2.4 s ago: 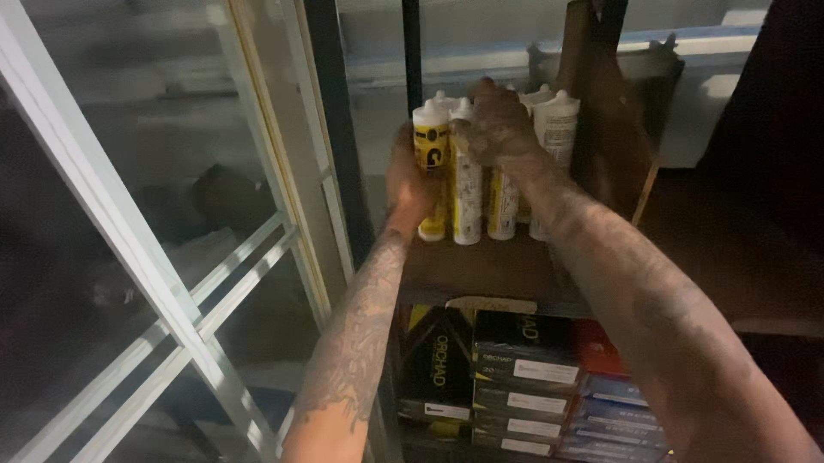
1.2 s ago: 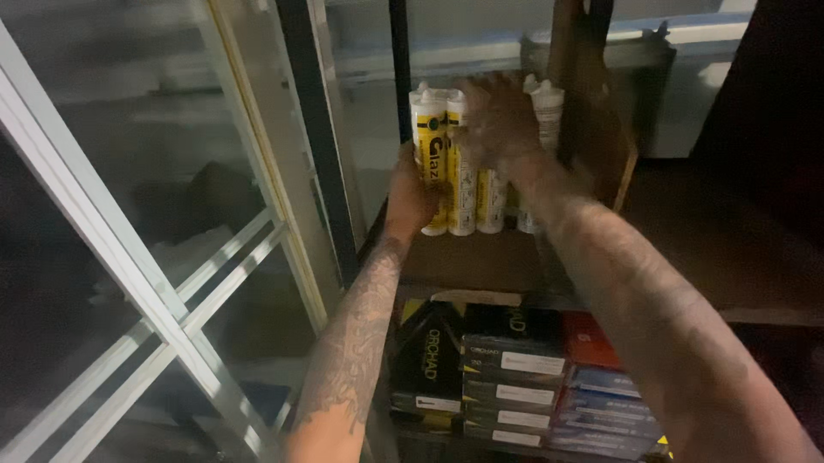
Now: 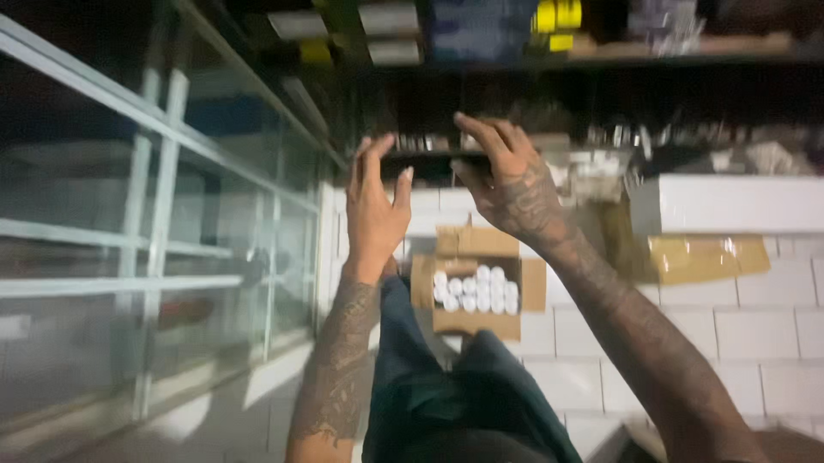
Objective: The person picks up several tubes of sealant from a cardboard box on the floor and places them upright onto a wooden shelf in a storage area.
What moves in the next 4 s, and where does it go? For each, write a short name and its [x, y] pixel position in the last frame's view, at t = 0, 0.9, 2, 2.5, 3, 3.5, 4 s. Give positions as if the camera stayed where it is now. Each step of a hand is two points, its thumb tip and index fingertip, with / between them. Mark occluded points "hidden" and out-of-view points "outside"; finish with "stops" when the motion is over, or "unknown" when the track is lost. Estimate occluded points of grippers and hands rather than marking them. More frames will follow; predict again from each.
yellow and white sealant tube: [483, 274] [483, 274] [488, 274] [487, 264] [491, 264] [494, 245] [479, 267]
yellow and white sealant tube: [497, 275] [497, 275] [499, 271] [501, 269] [510, 257] [536, 247] [528, 192]
left hand: [405, 168]/[390, 137] [470, 311]/[468, 300] [488, 284]/[489, 271] [488, 278]/[494, 264] [491, 275]/[488, 252] [497, 247]/[482, 213] [450, 226]/[351, 35]
right hand: [460, 169]/[455, 118] [503, 303]/[504, 292] [498, 281]/[495, 273] [504, 282]/[499, 268] [503, 269]/[504, 253] [516, 246]/[526, 219] [493, 185]/[534, 60]

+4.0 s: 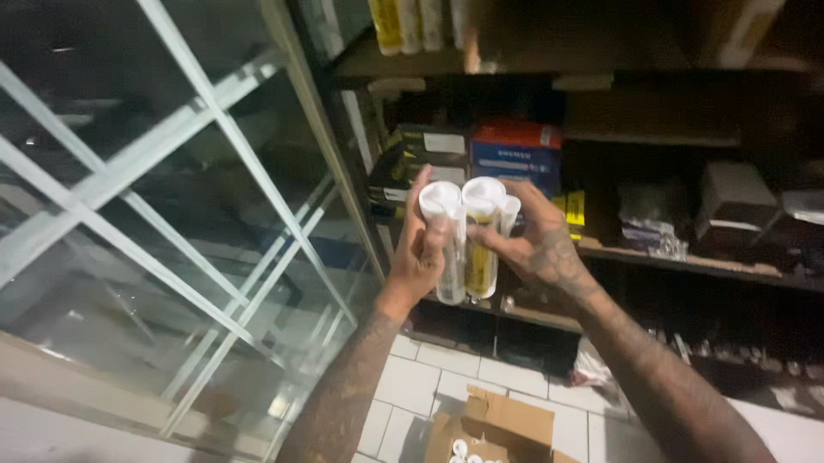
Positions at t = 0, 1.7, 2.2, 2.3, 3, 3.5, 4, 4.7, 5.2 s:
yellow and white sealant tube: [445, 240] outside outside outside outside outside hidden hidden hidden
yellow and white sealant tube: [483, 238] outside outside outside outside outside outside outside outside
left hand: [436, 217]/[423, 166] outside outside outside outside [356, 27]/[345, 7] [375, 34]/[369, 22] [370, 23]/[357, 15] [370, 42]/[355, 19]
right hand: [467, 231]/[487, 185] outside outside outside outside outside outside outside [446, 176]/[466, 139]

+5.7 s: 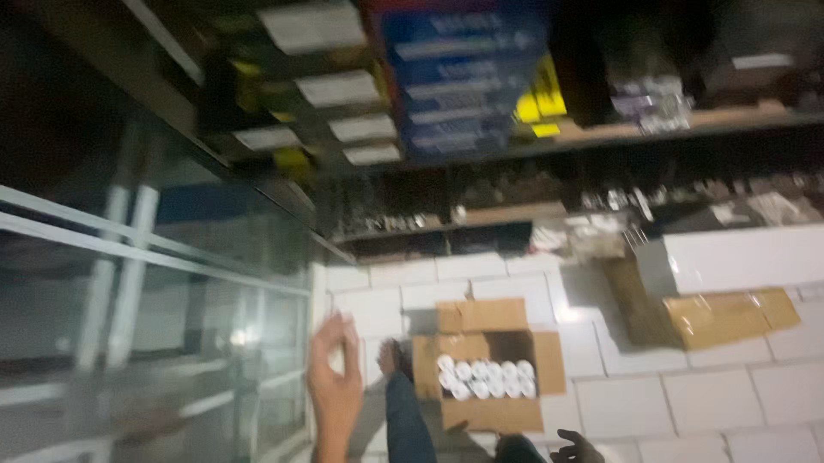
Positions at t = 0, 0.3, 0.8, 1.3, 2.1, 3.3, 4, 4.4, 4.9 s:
yellow and white sealant tube: [509, 370] [509, 370] [509, 370] [514, 365] [507, 351] outside hidden hidden outside
yellow and white sealant tube: [525, 370] [525, 370] [525, 370] [526, 366] [522, 350] [614, 393] hidden outside outside
left hand: [350, 336]/[346, 319] outside outside/[478, 462] [514, 377]/[515, 363] [502, 363]/[506, 339] outside/[521, 369] unknown
right hand: [549, 455]/[557, 428] outside/[589, 459] [548, 431]/[549, 410] [528, 376]/[525, 361] [522, 356]/[521, 347] outside/[633, 313] unknown

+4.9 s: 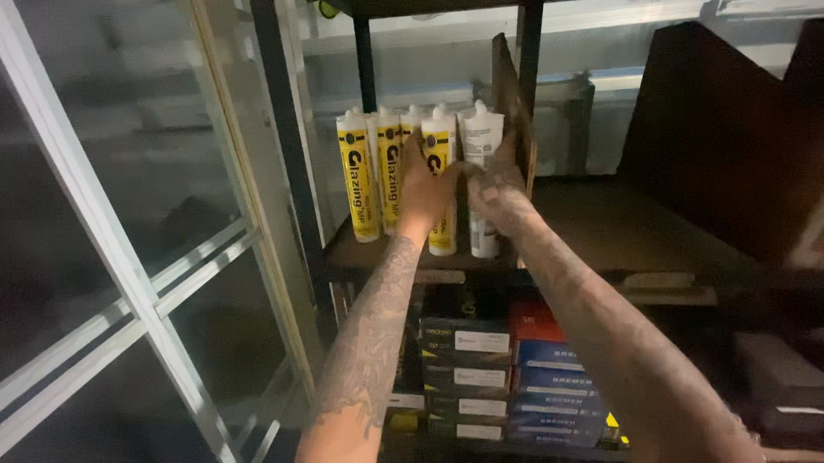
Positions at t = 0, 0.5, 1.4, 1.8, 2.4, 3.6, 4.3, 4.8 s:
yellow and white sealant tube: [440, 183] [436, 176] [441, 167] [449, 167] [442, 166] hidden hidden hidden
yellow and white sealant tube: [483, 180] [472, 174] [478, 164] [487, 164] [483, 162] hidden hidden hidden
left hand: [453, 156]/[414, 127] [450, 203]/[426, 177] [448, 226]/[418, 180] [445, 185]/[428, 190] [428, 180]/[429, 193] outside outside outside
right hand: [460, 201]/[460, 187] [449, 188]/[464, 175] [470, 226]/[479, 209] [482, 216]/[482, 216] [482, 203]/[484, 197] unknown

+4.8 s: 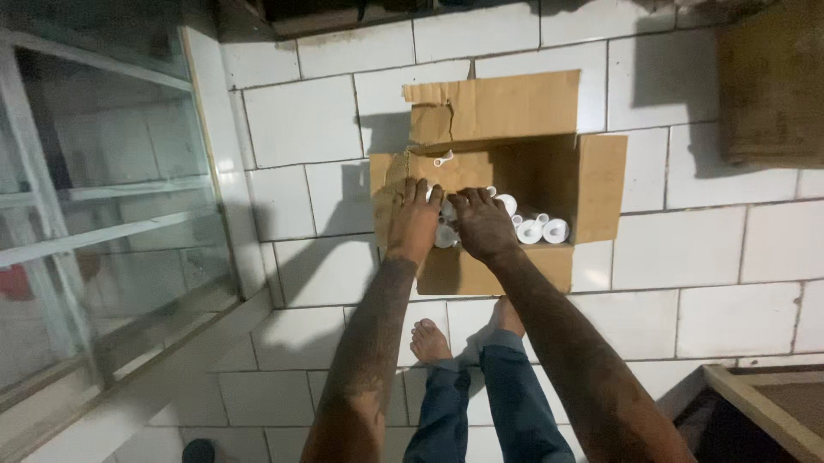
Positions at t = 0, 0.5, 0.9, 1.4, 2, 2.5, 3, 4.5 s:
left hand: [429, 214]/[435, 190] [435, 200]/[437, 172] [436, 201]/[438, 171] [432, 209]/[419, 174] unknown
right hand: [461, 225]/[454, 203] [449, 215]/[445, 197] [456, 209]/[450, 181] [461, 217]/[464, 179] unknown

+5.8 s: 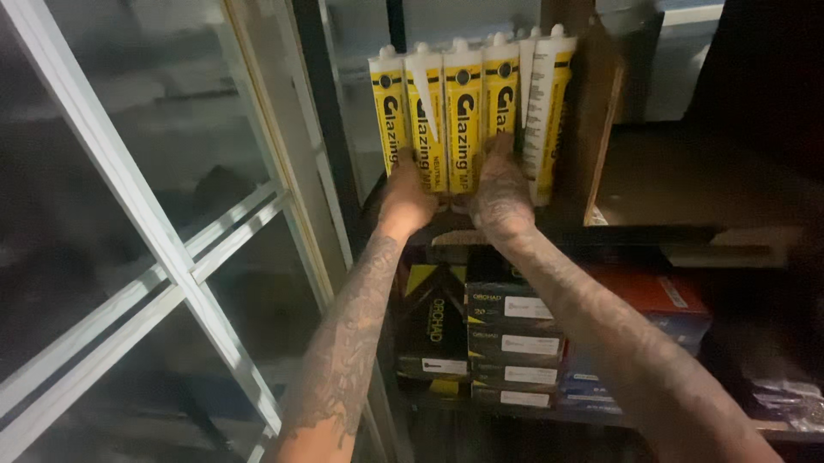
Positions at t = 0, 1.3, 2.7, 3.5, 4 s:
yellow and white sealant tube: [426, 123] [447, 158] hidden hidden hidden
yellow and white sealant tube: [463, 121] [481, 161] hidden hidden hidden
left hand: [432, 195]/[416, 156] [449, 211]/[433, 192] outside outside outside
right hand: [460, 177]/[486, 125] [527, 281]/[560, 262] outside outside outside

